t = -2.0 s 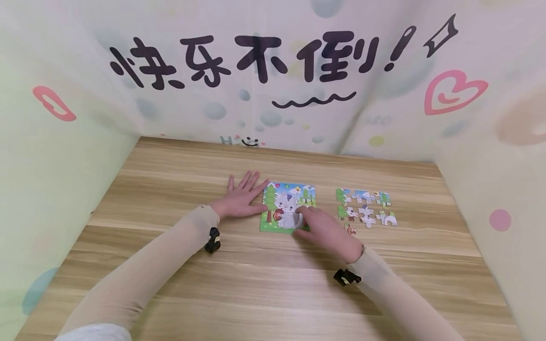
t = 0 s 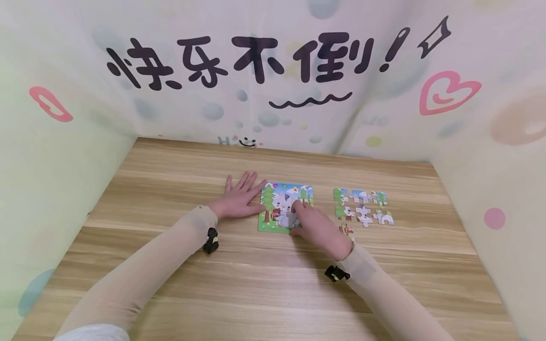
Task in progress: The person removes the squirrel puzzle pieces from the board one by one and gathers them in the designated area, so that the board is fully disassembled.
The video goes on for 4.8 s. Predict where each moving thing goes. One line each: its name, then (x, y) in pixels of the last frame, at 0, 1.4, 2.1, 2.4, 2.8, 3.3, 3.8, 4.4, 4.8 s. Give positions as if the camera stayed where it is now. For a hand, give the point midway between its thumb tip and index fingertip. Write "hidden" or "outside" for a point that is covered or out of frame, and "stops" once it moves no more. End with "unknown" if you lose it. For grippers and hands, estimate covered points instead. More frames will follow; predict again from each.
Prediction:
white squirrel body puzzle piece: (287, 220) (291, 231) (342, 230) (359, 233) (369, 237) stops
right hand: (290, 223) (295, 231) (345, 233) (361, 235) (371, 240) (370, 240) (370, 239) (360, 234) (332, 225)

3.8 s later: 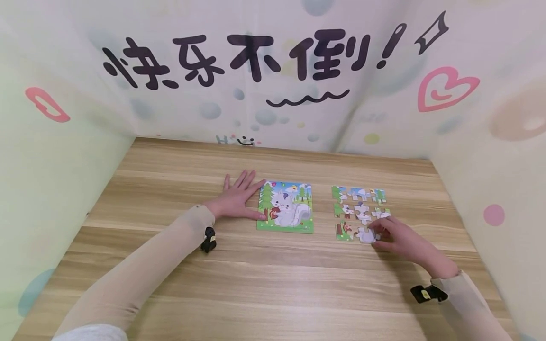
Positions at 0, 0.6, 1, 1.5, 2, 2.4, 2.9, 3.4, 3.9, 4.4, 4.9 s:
squirrel tail and grass corner puzzle piece: (302, 220) (302, 220) (302, 220) (302, 220) (301, 218) (302, 218) (303, 219) (313, 225) (359, 225) (384, 231) (390, 236)
right hand: (368, 237) (359, 233) (331, 224) (301, 221) (298, 221) (298, 221) (299, 221) (312, 224) (352, 227) (380, 234) (386, 239)

